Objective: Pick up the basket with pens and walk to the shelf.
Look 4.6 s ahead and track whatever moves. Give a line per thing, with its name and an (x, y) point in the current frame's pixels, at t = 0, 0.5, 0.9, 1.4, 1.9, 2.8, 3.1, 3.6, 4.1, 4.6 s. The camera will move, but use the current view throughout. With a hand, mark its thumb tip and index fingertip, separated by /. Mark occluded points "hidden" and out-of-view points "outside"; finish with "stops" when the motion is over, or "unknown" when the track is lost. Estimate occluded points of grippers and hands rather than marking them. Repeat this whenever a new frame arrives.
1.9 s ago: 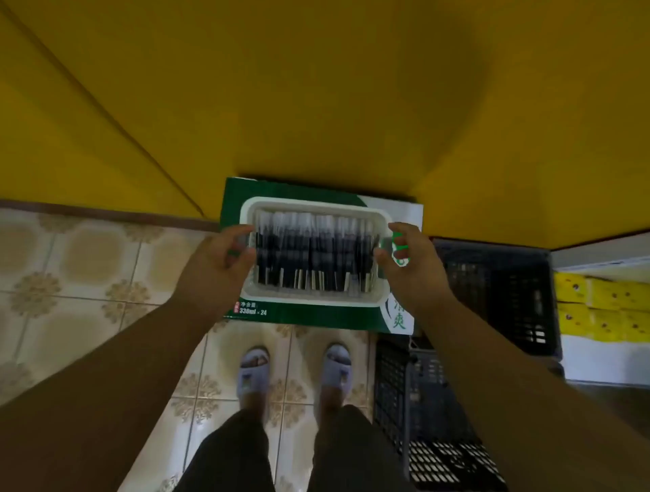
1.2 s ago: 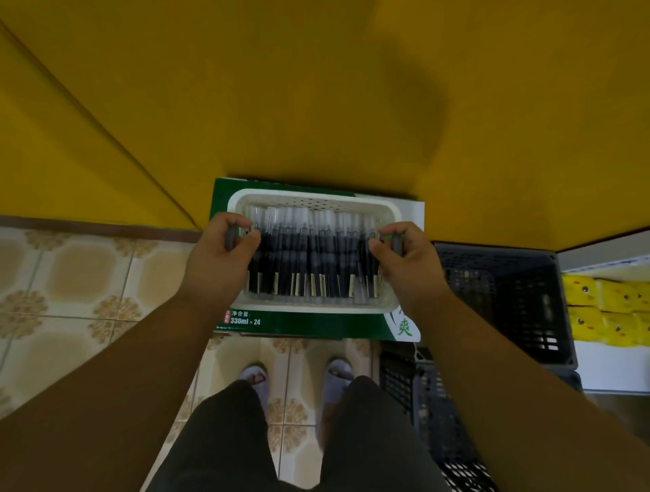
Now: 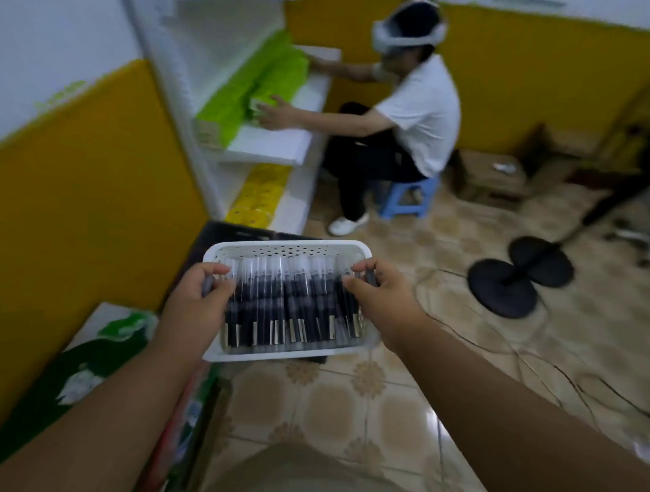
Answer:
white plastic basket of pens: (289, 300) (620, 368) outside outside outside hidden hidden hidden hidden outside
left hand: (242, 273)/(244, 268) (579, 306)/(582, 304) outside outside outside unknown
right hand: (355, 284)/(363, 280) outside outside outside outside unknown

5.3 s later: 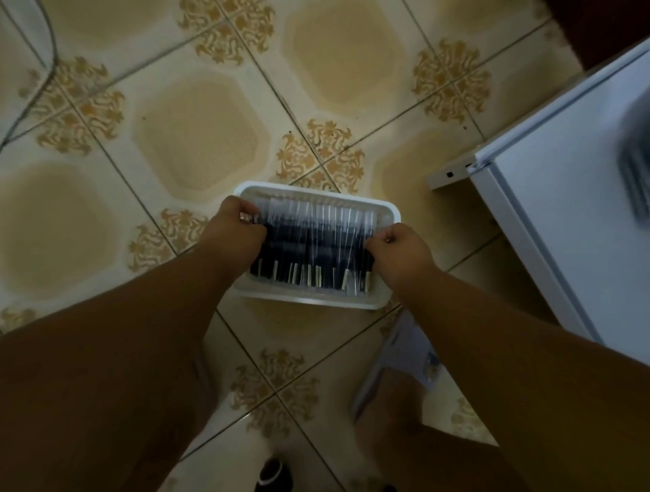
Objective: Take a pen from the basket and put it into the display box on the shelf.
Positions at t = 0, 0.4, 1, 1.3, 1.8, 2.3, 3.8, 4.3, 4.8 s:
bunch of black pens: hidden hidden hidden hidden (288, 234) (268, 220) hidden hidden hidden
left hand: (258, 228)/(257, 213) (273, 237)/(263, 223) (305, 246)/(258, 225) (306, 245)/(246, 219) (294, 239)/(266, 229) (298, 235)/(286, 228) unknown
right hand: (372, 239)/(374, 242) (370, 251)/(387, 234) (345, 244)/(358, 247) (345, 237)/(352, 245) (350, 240)/(357, 245) (363, 232)/(376, 242) unknown

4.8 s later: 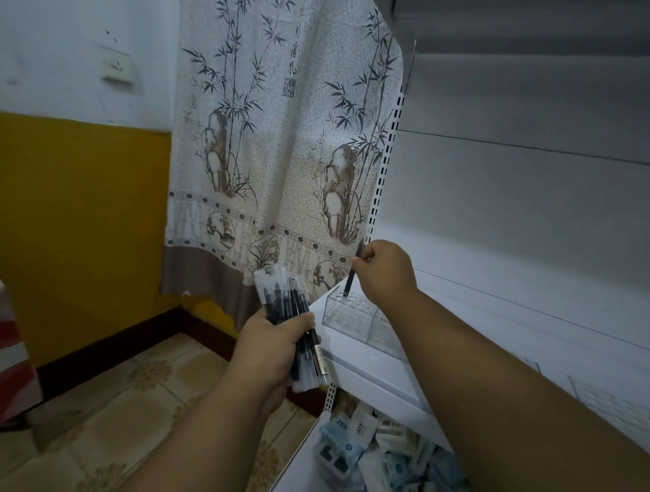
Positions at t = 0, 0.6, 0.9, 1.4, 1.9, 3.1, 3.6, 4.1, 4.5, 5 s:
bunch of black pens: (291, 328) (297, 326) (306, 326) (301, 326) (296, 335) (305, 343) (308, 345) (308, 330) (307, 332) (303, 342)
black pen with clear cap: (352, 272) (354, 283) (365, 281) stops
black pen with clear cap: hidden hidden (348, 332) (382, 259) (373, 265) (374, 284) stops
black pen with clear cap: hidden hidden hidden hidden hidden (322, 336) (374, 279) (359, 300) (391, 266) (371, 287)
left hand: (310, 315)/(307, 309) (319, 312)/(316, 307) (331, 312)/(329, 308) (324, 309)/(321, 308) (317, 316)/(314, 317) (330, 323)/(331, 323) (332, 325)/(332, 329) (332, 311)/(333, 314) (330, 311)/(332, 317) (326, 318)/(330, 324)
right hand: (355, 258)/(360, 266) (341, 268)/(363, 290) (326, 289)/(329, 302) (385, 239)/(384, 250) (382, 240)/(381, 248) (310, 297)/(323, 314) (390, 243)/(384, 259) (369, 298)/(359, 279) (383, 268)/(383, 282) (363, 285)/(386, 297)

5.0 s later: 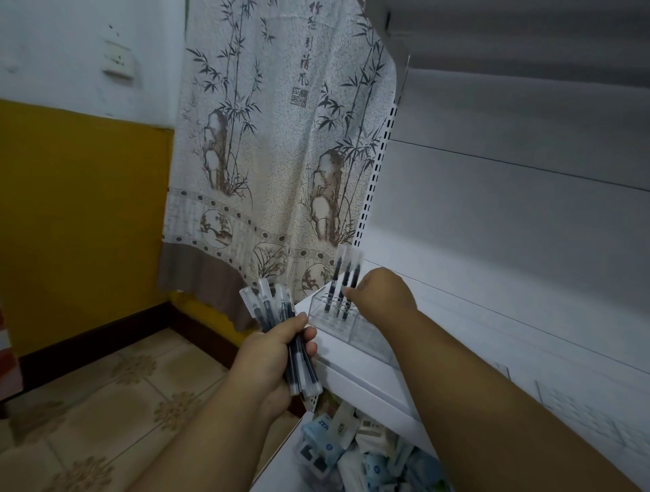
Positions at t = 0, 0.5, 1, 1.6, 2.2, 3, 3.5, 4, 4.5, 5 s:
bunch of black pens: (285, 338) (293, 347) (291, 342) (295, 340) (293, 342) (311, 339) (312, 339) (315, 338) (321, 342) (318, 342)
black pen with clear cap: hidden (306, 336) (326, 308) (388, 263) (364, 289) stops
black pen with clear cap: hidden hidden hidden hidden hidden (341, 321) (384, 285) (373, 297) stops
black pen with clear cap: hidden hidden hidden hidden hidden hidden hidden hidden (338, 335) (351, 307)
left hand: (309, 315)/(312, 322) (319, 317)/(323, 327) (318, 321)/(325, 329) (318, 319)/(325, 325) (316, 322)/(323, 325) (334, 319)/(347, 328) (335, 318)/(344, 323) (336, 314)/(348, 321) (346, 318)/(357, 329) (341, 323)/(352, 330)
right hand: (348, 286)/(369, 298) (298, 293)/(306, 311) (344, 269)/(341, 262) (377, 273)/(378, 288) (359, 296)/(376, 304) (353, 273)/(348, 283) (403, 247)/(398, 254) (377, 268)/(395, 288) (336, 291)/(337, 300) (365, 265)/(367, 263)

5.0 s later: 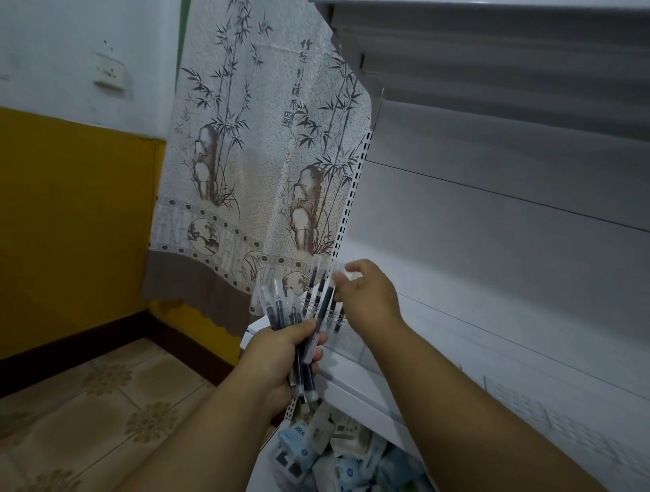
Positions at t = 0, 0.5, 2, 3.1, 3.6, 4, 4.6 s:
bunch of black pens: (292, 340) (293, 332) (291, 340) (296, 340) (300, 343) (301, 343) (308, 344)
black pen with clear cap: (323, 309) (382, 277) (352, 304) stops
black pen with clear cap: hidden hidden hidden (369, 299) (362, 314) (366, 308) (366, 308)
black pen with clear cap: hidden hidden hidden hidden hidden (370, 288) (372, 315)
left hand: (314, 322)/(323, 329) (318, 319)/(324, 323) (316, 326)/(323, 330) (316, 312)/(326, 327) (321, 317)/(331, 332) (324, 323)/(335, 335) (335, 333)/(344, 333)
right hand: (336, 272)/(339, 270) (370, 285)/(369, 296) (353, 292)/(372, 315) (381, 276)/(375, 282) (354, 279)/(367, 303) (397, 258)/(387, 267) (376, 292)/(382, 311)

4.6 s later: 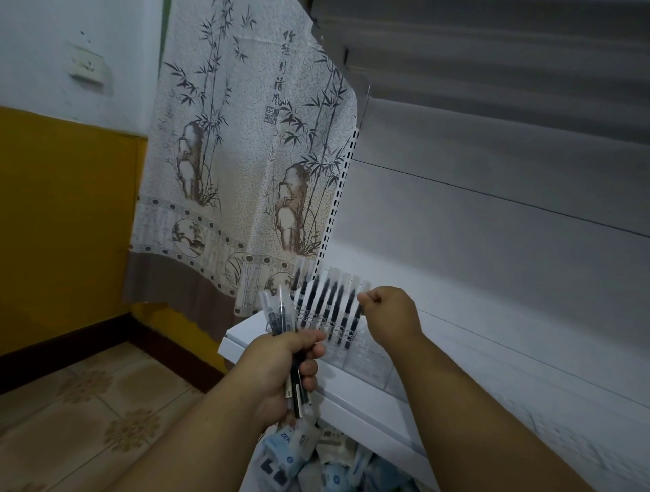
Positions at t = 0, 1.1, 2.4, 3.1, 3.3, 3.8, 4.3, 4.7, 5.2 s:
bunch of black pens: (287, 350) (293, 355) (307, 359) (306, 353) (301, 352) (304, 358) (305, 359) (301, 351) (259, 328)
black pen with clear cap: hidden (371, 291) hidden (370, 321) stops
black pen with clear cap: hidden hidden (319, 356) (365, 306) (404, 308) (389, 303) (378, 319) (376, 325) (381, 319)
left hand: (316, 338)/(326, 338) (320, 336)/(334, 341) (339, 333)/(350, 345) (325, 324)/(337, 334) (323, 323)/(333, 333) (326, 327)/(336, 338) (327, 325)/(334, 338) (323, 314)/(328, 329) (273, 296)/(284, 319)
right hand: (361, 294)/(366, 314) (390, 263)/(404, 245) (317, 315)/(315, 314) (404, 277)/(413, 268) (420, 282)/(428, 271) (402, 279)/(407, 267) (389, 293)/(388, 283) (389, 294)/(391, 280) (293, 371)/(303, 356)

